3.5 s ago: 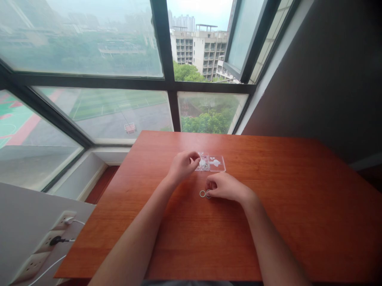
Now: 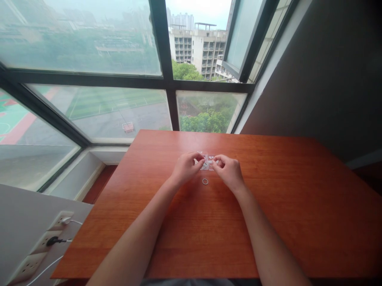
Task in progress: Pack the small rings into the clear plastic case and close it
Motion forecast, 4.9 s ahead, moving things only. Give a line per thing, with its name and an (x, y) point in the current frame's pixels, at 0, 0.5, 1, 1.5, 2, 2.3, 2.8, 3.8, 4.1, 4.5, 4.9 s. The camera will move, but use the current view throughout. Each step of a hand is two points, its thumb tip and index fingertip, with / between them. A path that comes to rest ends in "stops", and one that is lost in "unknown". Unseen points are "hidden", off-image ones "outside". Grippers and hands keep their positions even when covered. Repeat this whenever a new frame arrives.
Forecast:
small white ring: (205, 181) (205, 181) (205, 181) (205, 181) (205, 181) (205, 182) (205, 175) (207, 174) (206, 173) (206, 174) (206, 163)
right hand: (214, 162)/(213, 163) (211, 163)/(212, 164) (211, 163)/(211, 164) (212, 164)/(211, 164) (211, 170)/(209, 171) (208, 177)/(206, 179) (207, 174)/(208, 174) (209, 175)/(208, 176) (208, 175)/(207, 175) (208, 175)/(207, 177) (210, 167)/(207, 167)

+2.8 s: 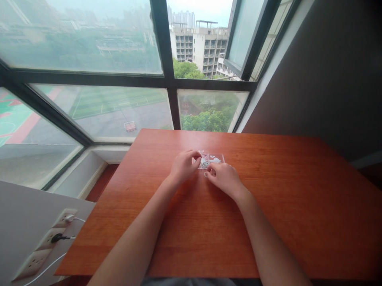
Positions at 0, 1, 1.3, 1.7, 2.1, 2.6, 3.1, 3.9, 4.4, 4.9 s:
small white ring: (207, 174) (209, 174) (207, 172) (208, 173) (208, 162) (208, 161) hidden hidden hidden hidden
left hand: (200, 160)/(202, 161) (203, 162)/(204, 164) (201, 161)/(203, 163) (202, 161)/(203, 164) (206, 162)/(206, 165) (205, 161)/(206, 164) (199, 160)/(201, 160) (199, 162)/(193, 149) (200, 169)/(196, 153) (201, 171)/(197, 156)
right hand: (209, 173)/(209, 174) (211, 175)/(210, 176) (210, 174)/(208, 174) (210, 175)/(209, 176) (212, 167)/(209, 166) (212, 165)/(210, 164) (218, 162)/(217, 161) (227, 161)/(225, 160) (223, 163)/(223, 162) (214, 161)/(218, 150)

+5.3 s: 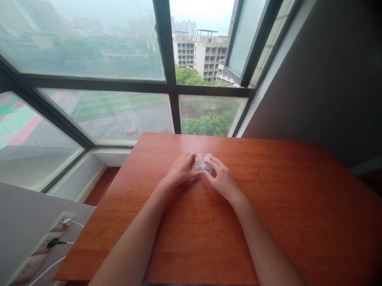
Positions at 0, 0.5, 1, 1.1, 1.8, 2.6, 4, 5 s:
clear plastic hinged case: (204, 164) (203, 164) (204, 163) (204, 163) (204, 165) (204, 165) (240, 154) (239, 158)
left hand: (202, 174)/(198, 161) (202, 174)/(200, 155) (203, 174)/(200, 156) (203, 175)/(200, 158) (202, 173)/(200, 161) (202, 174)/(200, 160) (197, 163)/(198, 161) (197, 164)/(198, 162)
right hand: (205, 172)/(205, 162) (207, 171)/(203, 165) (206, 172)/(208, 157) (207, 170)/(206, 158) (211, 167)/(208, 158) (210, 168)/(209, 158) (235, 159)/(242, 157) (236, 162)/(241, 160)

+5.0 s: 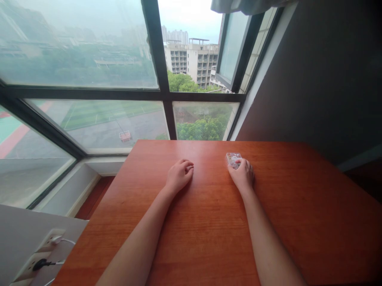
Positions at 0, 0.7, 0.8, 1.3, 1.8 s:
right hand: (231, 165)/(236, 163) (225, 164)/(226, 157) (221, 166)/(219, 160) (204, 176)/(199, 171) (201, 180)/(197, 179)

